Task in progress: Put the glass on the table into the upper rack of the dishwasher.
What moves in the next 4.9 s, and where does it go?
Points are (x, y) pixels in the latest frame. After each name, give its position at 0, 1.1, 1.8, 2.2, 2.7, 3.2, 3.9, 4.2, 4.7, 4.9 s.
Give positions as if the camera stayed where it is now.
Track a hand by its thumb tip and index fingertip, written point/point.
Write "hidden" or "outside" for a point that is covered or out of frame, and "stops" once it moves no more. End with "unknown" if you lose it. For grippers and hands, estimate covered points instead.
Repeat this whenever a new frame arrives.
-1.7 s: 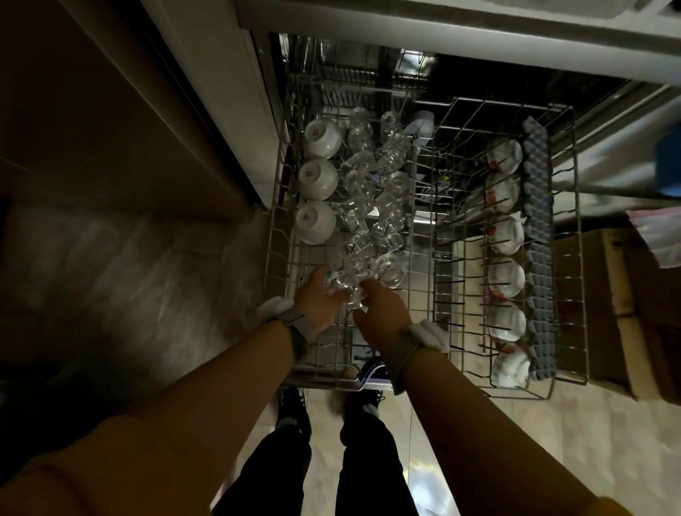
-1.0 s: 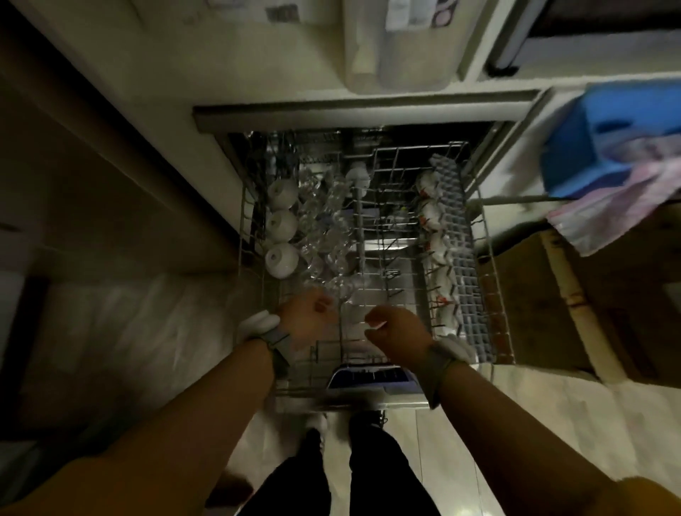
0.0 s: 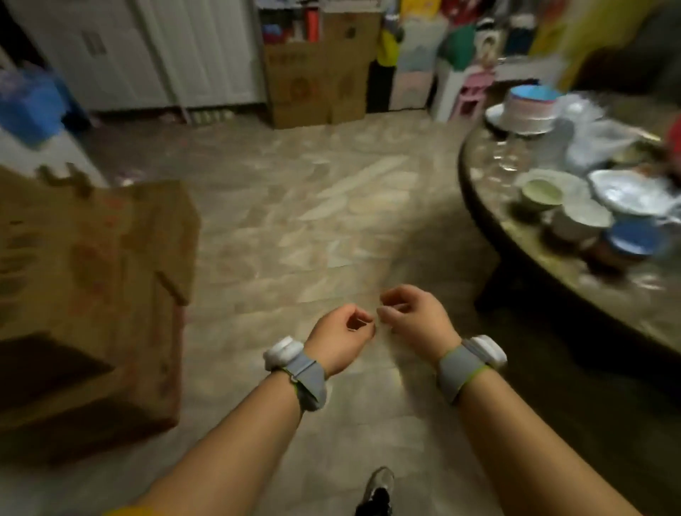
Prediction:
glass mug with fruit print: hidden outside outside outside outside outside outside outside outside (678, 142)
left hand: (374, 325)/(373, 320) outside outside outside outside outside outside outside outside outside
right hand: (377, 310)/(378, 303) outside outside outside outside outside outside outside outside outside

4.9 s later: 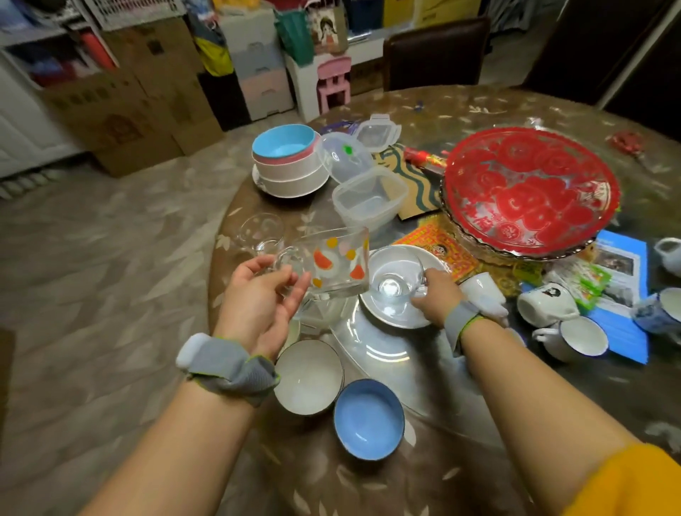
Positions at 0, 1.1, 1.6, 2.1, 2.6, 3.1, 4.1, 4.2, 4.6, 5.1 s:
glass mug with fruit print: (334, 262) outside hidden hidden hidden hidden hidden hidden hidden hidden
wide clear glass cup with handle: (395, 279) (28, 451) hidden hidden hidden hidden hidden hidden hidden hidden
left hand: (292, 269)/(278, 255) outside unknown
right hand: (415, 296)/(422, 281) (43, 441)/(78, 445) unknown

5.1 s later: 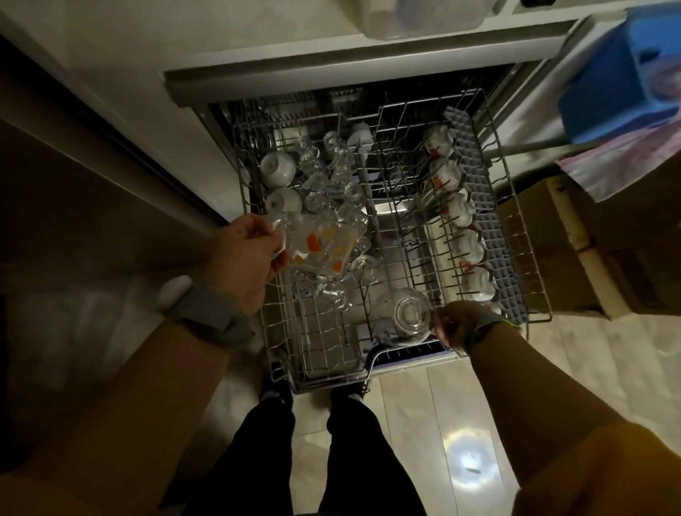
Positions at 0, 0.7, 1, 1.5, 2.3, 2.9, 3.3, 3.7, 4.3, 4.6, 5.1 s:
clear round glass mug: hidden hidden hidden hidden hidden hidden hidden (286, 272) (269, 283) (266, 281) (258, 283)
glass mug with fruit print: (322, 246) (301, 247) (301, 250) (307, 267) (302, 277) (330, 257) (385, 246) (355, 311) (329, 334) (325, 331) (324, 331)
wide clear glass cup with handle: (402, 316) (383, 294) (387, 317) (381, 307) (372, 304) stops
left hand: (280, 233)/(274, 231) (264, 238)/(258, 234) (265, 239)/(257, 238) (272, 257)/(264, 256) (266, 267)/(259, 265) (294, 257)/(285, 256) (336, 269)/(329, 268) (288, 260)/(285, 255) (266, 273)/(261, 270) (260, 269)/(257, 266) (255, 271)/(249, 270)
right hand: (434, 316)/(428, 315) (412, 303)/(406, 303) (413, 320)/(405, 321) (406, 315)/(396, 314) (406, 297)/(407, 285) (350, 281)/(355, 237) (376, 261)/(398, 243) (342, 319)/(369, 296) (311, 345)/(346, 312) (313, 350)/(335, 313) (325, 351)/(333, 308)

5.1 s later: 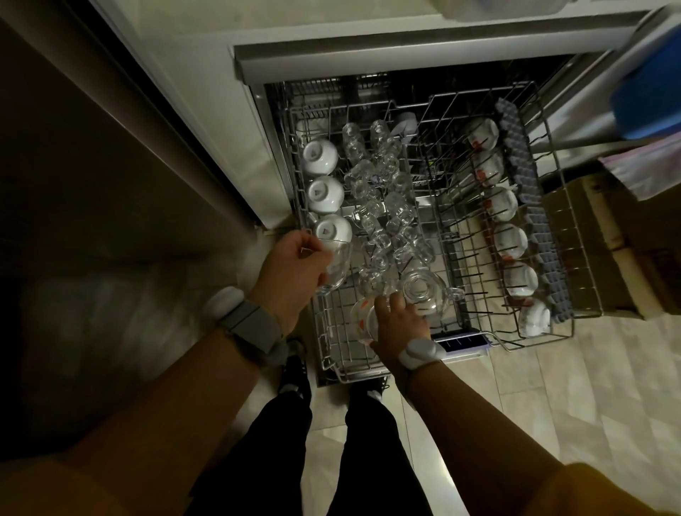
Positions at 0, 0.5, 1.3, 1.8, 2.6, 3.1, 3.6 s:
clear round glass mug: (332, 265) (338, 261) (342, 258) (364, 276) (451, 268) (472, 257) (467, 267)
left hand: (327, 253)/(325, 251) (333, 250)/(332, 249) (335, 245)/(334, 242) (352, 263)/(350, 260) (406, 265)/(412, 269) (461, 266)/(460, 261) (468, 251)/(454, 264)
right hand: (372, 340)/(380, 298) (358, 327)/(382, 298) (371, 333)/(383, 296) (374, 326)/(385, 293) (443, 277)/(459, 265) (467, 263)/(481, 258) (454, 286)/(474, 252)

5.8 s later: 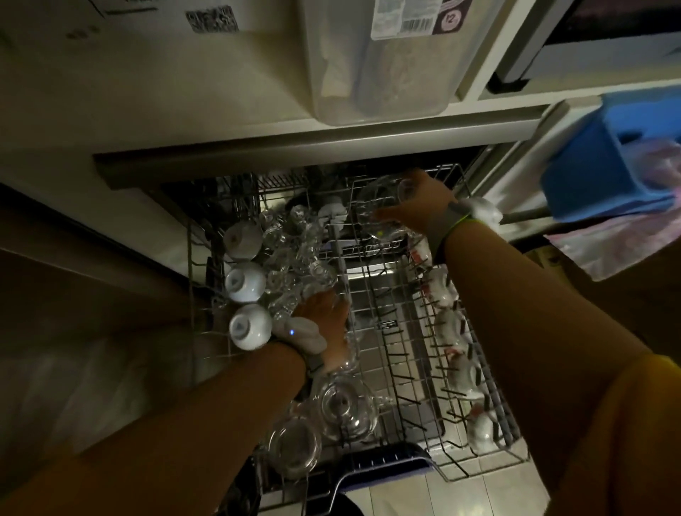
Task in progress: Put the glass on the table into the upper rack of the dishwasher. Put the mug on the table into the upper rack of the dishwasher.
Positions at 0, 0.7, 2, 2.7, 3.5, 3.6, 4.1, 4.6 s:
clear round glass mug: (387, 202) (371, 221) (368, 248) (368, 248) hidden hidden hidden hidden
left hand: (346, 331)/(344, 299) (350, 334)/(342, 309) (346, 360)/(344, 322) outside unknown
right hand: (371, 214)/(400, 179) (359, 233)/(377, 208) (385, 291)/(395, 265) outside unknown

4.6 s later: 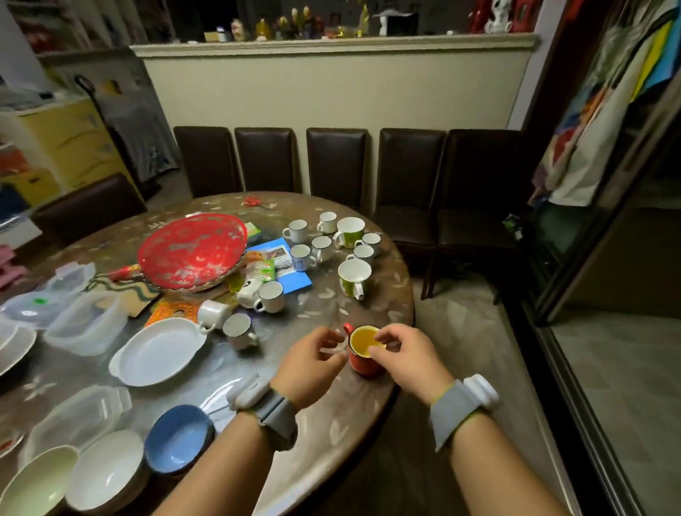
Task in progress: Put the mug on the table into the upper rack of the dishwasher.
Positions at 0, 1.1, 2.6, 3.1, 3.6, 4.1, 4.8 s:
white mug with blue rim: (363, 254) (363, 254) hidden hidden (321, 244) (293, 242) (282, 248)
white mug with blue rim: (371, 243) (371, 243) (355, 227) (333, 234) (320, 229) stops
white mug with blue rim: (321, 249) (321, 249) (321, 249) (321, 249) (322, 251) (322, 254) (335, 242)
left hand: (347, 350)/(345, 340) (351, 256)/(349, 251) (345, 223)/(338, 223) (319, 233)/(318, 230) (312, 222)/(308, 222) (295, 245)/(295, 236) (320, 233)/(310, 229)
right hand: (368, 351)/(372, 343) (375, 246)/(374, 246) (363, 213)/(355, 231) (337, 216)/(333, 240) (312, 222)/(312, 231) (315, 247)/(306, 252) (327, 232)/(329, 235)

